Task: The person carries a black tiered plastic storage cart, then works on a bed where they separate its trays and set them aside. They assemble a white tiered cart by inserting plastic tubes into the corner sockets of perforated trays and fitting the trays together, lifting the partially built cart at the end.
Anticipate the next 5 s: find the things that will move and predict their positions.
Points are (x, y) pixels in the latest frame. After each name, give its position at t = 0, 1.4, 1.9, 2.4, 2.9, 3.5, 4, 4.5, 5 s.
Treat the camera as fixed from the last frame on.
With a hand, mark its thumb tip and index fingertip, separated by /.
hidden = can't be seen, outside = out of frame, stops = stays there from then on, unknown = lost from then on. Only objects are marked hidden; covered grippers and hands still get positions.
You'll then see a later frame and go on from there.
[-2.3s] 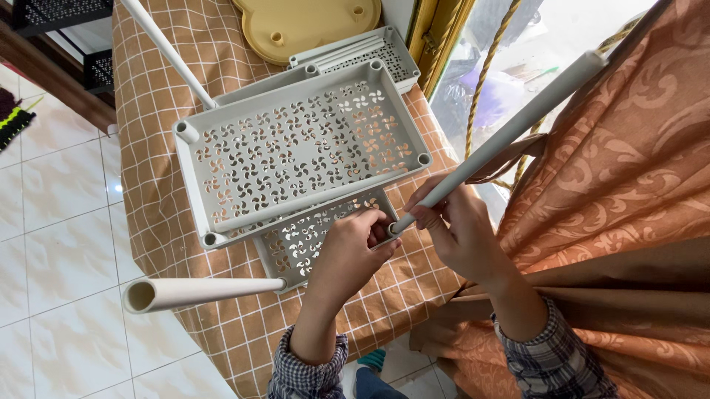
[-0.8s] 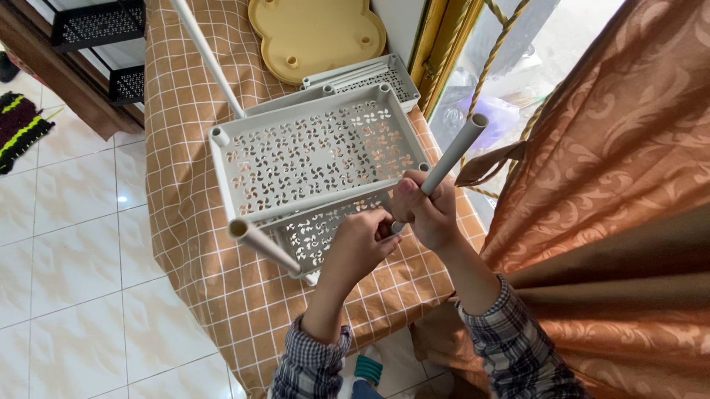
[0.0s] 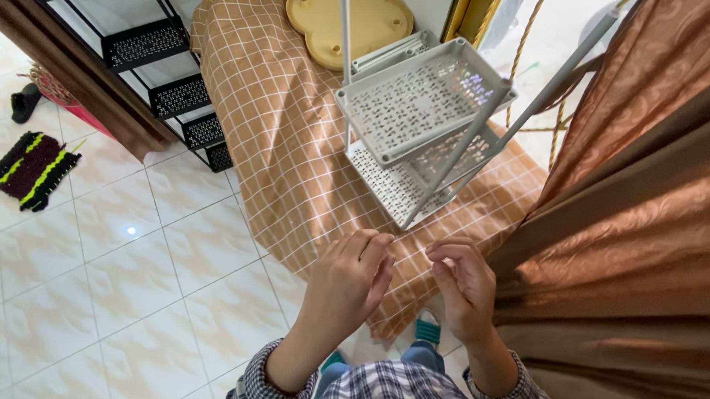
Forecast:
white plastic tube: hidden (452, 195) (452, 195) (486, 189) (414, 126) (426, 71) (448, 90) (446, 99) (469, 136)
left hand: (391, 262)/(388, 240) (426, 186)/(448, 188) (401, 213)/(437, 212) (427, 203)/(454, 199) (335, 155)/(364, 122) (406, 108)/(422, 96) (422, 130)/(427, 135) (402, 138)/(408, 141) (392, 142)/(405, 139)
right hand: (436, 262)/(433, 255) (414, 220)/(430, 217) (398, 222)/(411, 237) (410, 229)/(419, 239) (345, 193)/(368, 187) (386, 138)/(397, 140) (381, 161)/(395, 164) (357, 155)/(375, 159) (357, 158)/(374, 161)

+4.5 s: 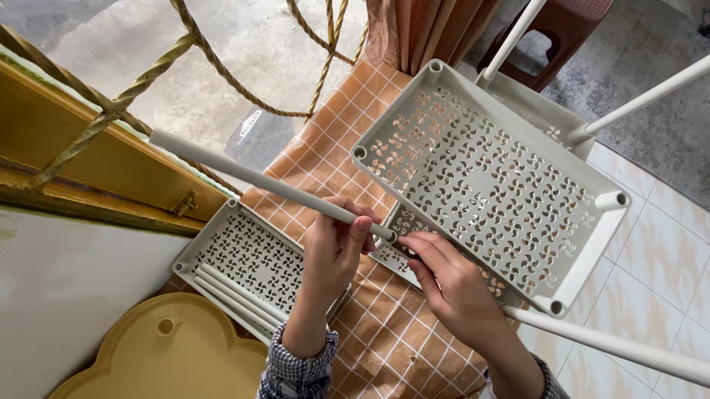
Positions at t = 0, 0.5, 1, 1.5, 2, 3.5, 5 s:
white plastic tube: (273, 186) (347, 137) (459, 178) (429, 179) (385, 164) (366, 181) (366, 181)
large white perforated tray: (488, 186) (488, 186) (488, 186) (488, 186) (488, 186) (391, 170) (576, 232)
left hand: (365, 219)/(357, 212) (389, 224)/(383, 208) (384, 235)/(406, 213) (407, 208)/(409, 210) (378, 198)/(385, 210) (359, 215)/(309, 209) (395, 313)/(364, 272)
right hand: (409, 264)/(402, 240) (409, 264)/(403, 241) (409, 257)/(398, 234) (399, 251)/(397, 241) (390, 245)/(382, 228) (410, 146)/(387, 108) (661, 77)/(659, 82)

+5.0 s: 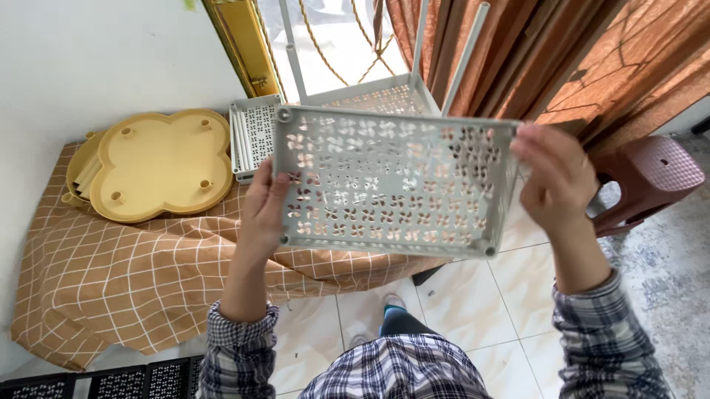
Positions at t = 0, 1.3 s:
large white perforated tray: (394, 181) (412, 173)
left hand: (284, 173)/(292, 155) (326, 199)/(321, 199)
right hand: (536, 153)/(514, 140) (485, 146)/(475, 150)

